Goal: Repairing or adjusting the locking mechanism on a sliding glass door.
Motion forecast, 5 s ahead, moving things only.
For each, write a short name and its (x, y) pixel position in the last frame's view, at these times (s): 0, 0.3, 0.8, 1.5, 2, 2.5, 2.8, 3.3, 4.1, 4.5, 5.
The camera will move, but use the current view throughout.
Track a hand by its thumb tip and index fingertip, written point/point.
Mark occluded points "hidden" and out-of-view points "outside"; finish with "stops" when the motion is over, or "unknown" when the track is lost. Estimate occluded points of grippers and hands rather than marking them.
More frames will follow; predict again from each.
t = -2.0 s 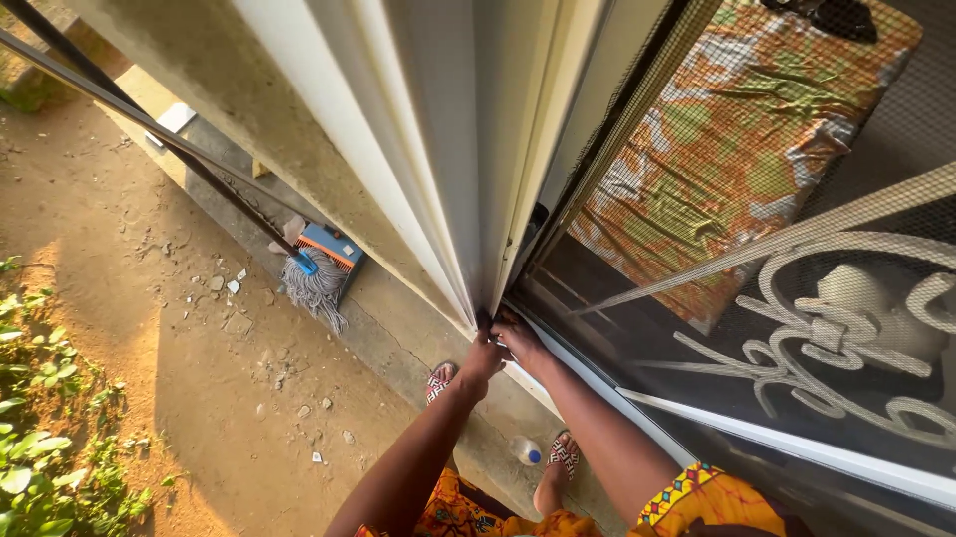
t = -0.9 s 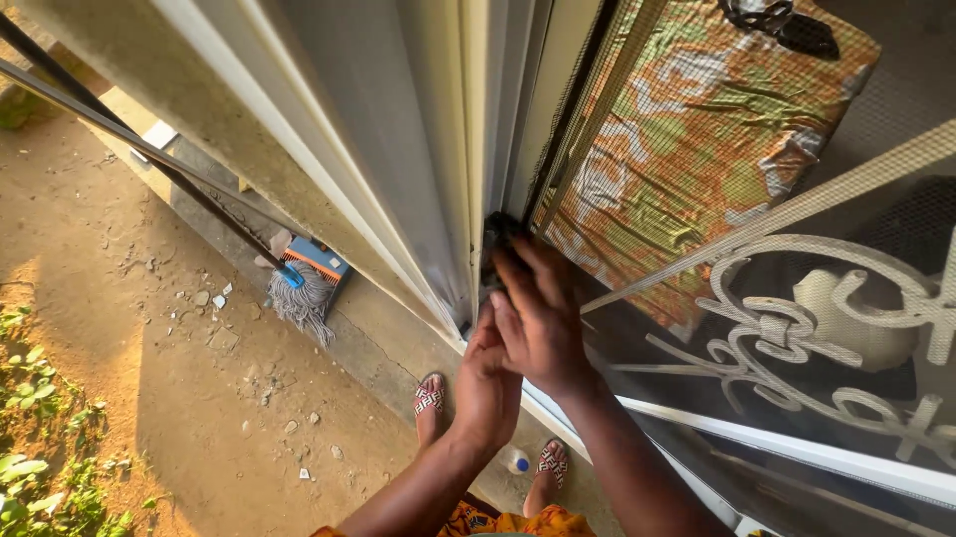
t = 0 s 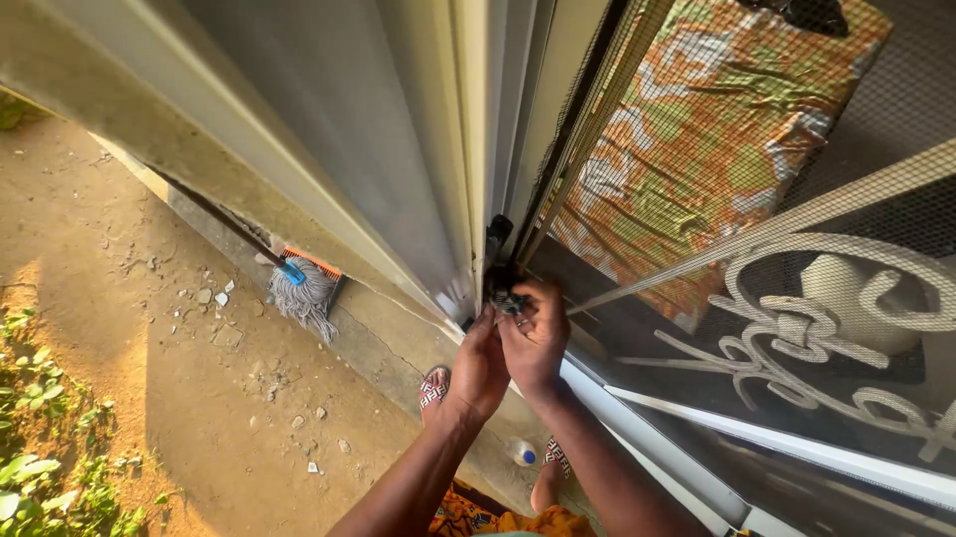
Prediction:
dark patterned cloth: (505, 291) (498, 270) (494, 291) (500, 272) (489, 280) (500, 241) (488, 282) (492, 247) (490, 293) (486, 303) (487, 306)
left hand: (488, 312)/(509, 305) (492, 315)/(517, 308) (483, 325)/(500, 318) (482, 314)/(511, 302) (494, 332)/(495, 310) (507, 327)/(522, 313) (503, 347)/(505, 319) (501, 331)/(512, 301) (478, 338)/(488, 323) (482, 338)/(482, 319) (484, 356)/(490, 323)
right hand: (501, 310)/(515, 291) (492, 319)/(487, 295) (490, 327)/(488, 301) (485, 323)/(494, 285) (496, 312)/(492, 288) (501, 303)/(490, 262) (491, 308)/(488, 287) (493, 307)/(483, 270) (486, 323)/(493, 293) (489, 319)/(490, 305) (483, 327)/(479, 327)

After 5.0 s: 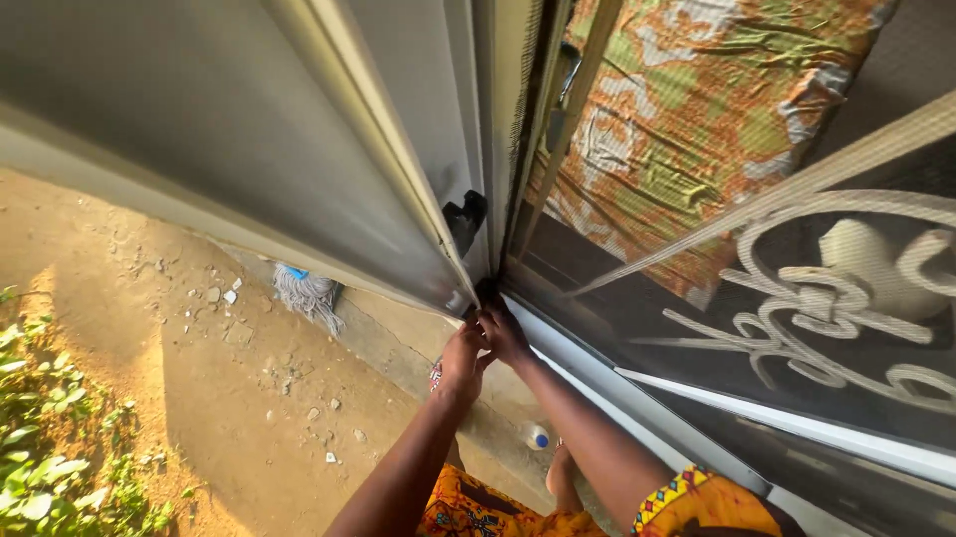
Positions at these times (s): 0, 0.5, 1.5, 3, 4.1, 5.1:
dark patterned cloth: (485, 292) (485, 297) (476, 318) (471, 339) (472, 329) (478, 333)
left hand: (483, 345)/(487, 311) (477, 354)/(477, 329) (456, 332)/(474, 327) (453, 348)/(453, 344) (459, 330)/(457, 327) (474, 335)/(477, 328)
right hand: (482, 313)/(479, 314) (484, 323)/(475, 306) (483, 329)/(476, 318) (481, 342)/(483, 336) (480, 333)/(485, 322) (487, 334)/(492, 330)

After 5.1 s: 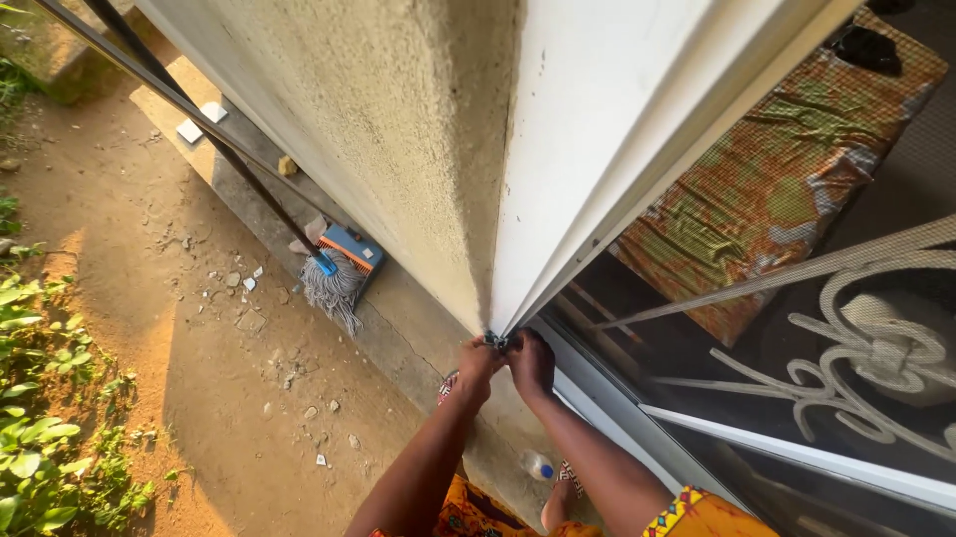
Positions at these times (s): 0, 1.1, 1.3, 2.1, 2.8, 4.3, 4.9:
dark patterned cloth: (500, 342) (502, 351) (499, 371) (488, 398) (496, 390) (479, 408) (501, 430)
left hand: (495, 343)/(499, 337) (487, 355)/(487, 346) (482, 375)/(483, 361) (482, 421)/(469, 405) (491, 409)/(478, 392) (460, 432)/(440, 412) (479, 437)/(458, 427)
right hand: (510, 343)/(515, 340) (508, 352)/(512, 337) (512, 364)/(515, 350) (499, 400)/(512, 375) (507, 403)/(515, 370) (501, 408)/(524, 377) (522, 457)/(537, 438)

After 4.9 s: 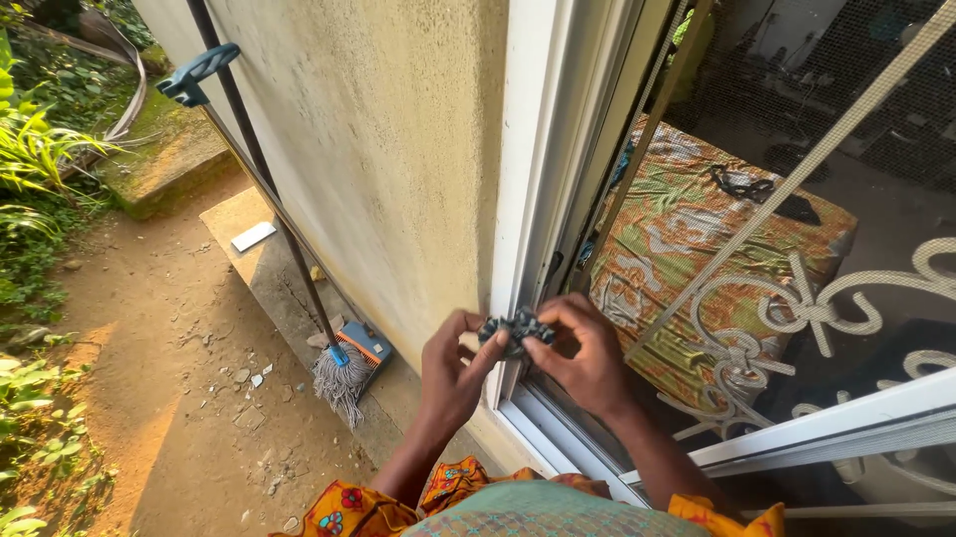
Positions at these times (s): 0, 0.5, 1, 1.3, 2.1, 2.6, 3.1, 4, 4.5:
dark patterned cloth: (515, 330) (537, 276) (536, 210) (522, 273) (519, 269) (536, 228) (552, 284) (571, 277) (579, 307)
left hand: (501, 336)/(487, 336) (518, 306)/(511, 273) (507, 217)/(512, 178) (505, 284)/(507, 257) (498, 280)/(495, 269) (515, 240)/(513, 217) (514, 313)/(505, 299) (564, 305)/(566, 291) (577, 344)/(573, 334)
right hand: (527, 343)/(537, 331) (563, 293)/(571, 263) (526, 230)/(563, 180) (524, 293)/(544, 258) (525, 285)/(543, 257) (539, 242)/(563, 224) (582, 293)/(596, 280) (593, 280)/(594, 261) (597, 309)/(595, 289)

